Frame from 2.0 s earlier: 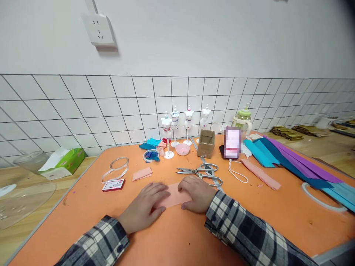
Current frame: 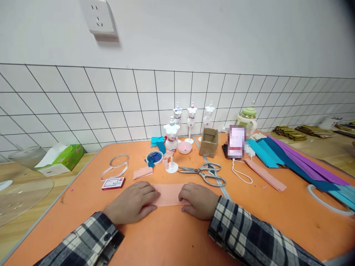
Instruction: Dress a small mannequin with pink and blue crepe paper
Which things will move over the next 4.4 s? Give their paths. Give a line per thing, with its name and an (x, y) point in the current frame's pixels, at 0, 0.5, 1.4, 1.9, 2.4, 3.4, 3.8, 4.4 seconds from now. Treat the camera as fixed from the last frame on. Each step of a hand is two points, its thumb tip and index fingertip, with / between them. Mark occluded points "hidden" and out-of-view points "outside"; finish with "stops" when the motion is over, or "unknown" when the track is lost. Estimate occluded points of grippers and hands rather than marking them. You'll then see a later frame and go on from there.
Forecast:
pink crepe paper strip: (169, 194) (171, 189) (174, 189) (174, 188) (171, 188) (167, 190) (169, 188) (168, 187)
left hand: (155, 205)/(160, 200) (151, 199)/(156, 199) (153, 195)/(155, 195) (156, 192)/(155, 196) (151, 194)/(156, 181) (181, 235)/(179, 195) unknown
right hand: (183, 212)/(182, 203) (195, 194)/(187, 195) (197, 192)/(195, 194) (193, 187)/(198, 192) (193, 189)/(198, 191) (178, 213)/(176, 192) (188, 212)/(186, 190) (187, 199)/(187, 179)

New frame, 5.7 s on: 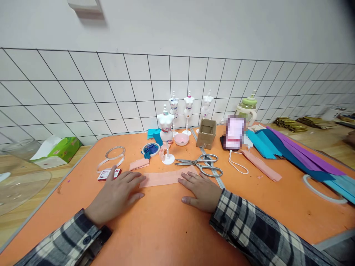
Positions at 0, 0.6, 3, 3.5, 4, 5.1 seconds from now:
pink crepe paper strip: (164, 178) (166, 177) (151, 155) (155, 158) (149, 163) (136, 201)
small white mannequin on stand: (166, 133) (166, 133) (158, 167) (153, 164) (148, 168) hidden
left hand: (143, 194)/(147, 182) (144, 185)/(147, 186) (131, 146)/(162, 156) (144, 142)/(157, 147) (148, 151)/(158, 152) unknown
right hand: (181, 199)/(179, 180) (190, 181)/(190, 182) (164, 147)/(168, 140) (158, 152)/(164, 152) (159, 155)/(163, 155) (144, 178)/(140, 185)

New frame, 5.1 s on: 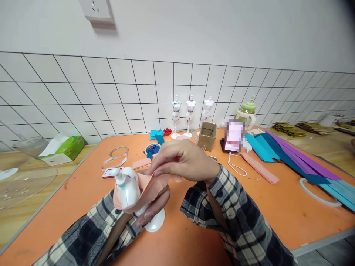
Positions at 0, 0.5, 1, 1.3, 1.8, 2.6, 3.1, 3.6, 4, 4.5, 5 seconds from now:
pink crepe paper strip: (145, 191) (143, 207) (152, 157) (150, 146) (159, 147) (154, 171) (141, 162) (133, 168) (152, 147) (150, 140) (152, 141)
small white mannequin on stand: hidden (128, 213) (150, 171) (148, 165) (146, 169) (144, 181) (140, 180) (135, 185) (158, 157) (153, 161) (157, 162)
right hand: (152, 171)/(149, 177) (132, 194)/(111, 196) (159, 142)/(156, 139) (157, 139)/(161, 136) (171, 138)/(170, 139) (153, 157)/(160, 160) (142, 159)/(151, 157) (135, 171)/(138, 139) (153, 147)/(158, 129) (152, 141)/(161, 128) (155, 142)/(163, 123)

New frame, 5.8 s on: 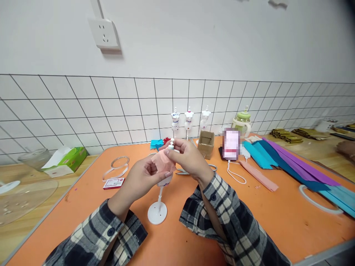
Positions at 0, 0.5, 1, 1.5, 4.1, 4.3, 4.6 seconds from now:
pink crepe paper strip: (163, 162) (164, 160) (164, 159) (162, 165) (167, 176) stops
small white mannequin on stand: (165, 177) (166, 175) (166, 174) (165, 180) (167, 189) stops
thin roll of white tape: (120, 163) (120, 163) (120, 163) (120, 163) (112, 171) (105, 159) (149, 182)
left hand: (172, 173)/(166, 169) (171, 170)/(166, 171) (172, 170)/(169, 165) (168, 171)/(169, 171) (110, 170)/(105, 172) (114, 173)/(119, 168) (155, 197)/(164, 181)
right hand: (165, 150)/(165, 150) (161, 159)/(161, 145) (165, 149)/(164, 144) (164, 167)/(167, 155) (183, 180)/(177, 176) (180, 181)/(176, 176) (171, 199)/(166, 192)

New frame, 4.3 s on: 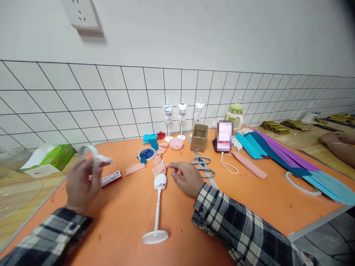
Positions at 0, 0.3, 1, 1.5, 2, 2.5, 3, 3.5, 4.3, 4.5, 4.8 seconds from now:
thin roll of white tape: (90, 155) (138, 176) (142, 179) (153, 185) (156, 187) (155, 187) (150, 184) (150, 190) (154, 183) (153, 183) (153, 192)
left hand: (103, 170)/(108, 164) (147, 192)/(156, 175) (150, 190)/(150, 172) (155, 199)/(161, 195) (157, 199)/(164, 188) (155, 203)/(160, 205) (152, 192)/(150, 198) (154, 192)/(155, 193) (155, 192)/(156, 193) (156, 195)/(156, 196) (154, 203)/(156, 210)
right hand: (173, 174)/(169, 169) (163, 192)/(158, 186) (156, 200)/(162, 198) (159, 194)/(162, 189) (159, 193)/(159, 188) (163, 188)/(162, 189) (168, 183)/(166, 185) (161, 190)/(157, 178) (158, 196)/(160, 193) (160, 197)/(161, 196) (161, 203)/(161, 206)

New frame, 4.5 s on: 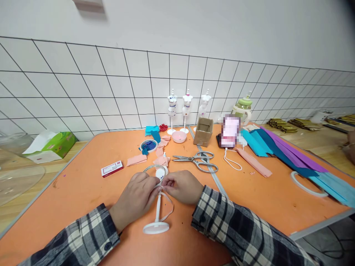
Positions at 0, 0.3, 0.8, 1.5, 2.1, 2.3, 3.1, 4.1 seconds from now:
pink crepe paper strip: (160, 161) (160, 161) (160, 161) (166, 164) (164, 167) stops
small white mannequin on stand: (161, 174) (161, 174) (161, 174) (166, 176) (164, 177) (163, 178) (168, 178) (168, 178)
thin roll of white tape: (155, 176) (155, 184) (129, 166) (123, 176) stops
left hand: (158, 187)/(158, 188) (156, 195)/(157, 202) (130, 173)/(132, 172) (162, 170)/(157, 168) (158, 163)/(158, 168) (159, 164)/(159, 169) (164, 174)/(163, 173) (166, 175)/(163, 173)
right hand: (162, 189)/(162, 189) (163, 196)/(163, 198) (175, 166)/(168, 165) (170, 164)/(172, 161) (162, 173)/(167, 166) (163, 172)/(168, 166) (165, 173)/(170, 172) (166, 170)/(163, 171)

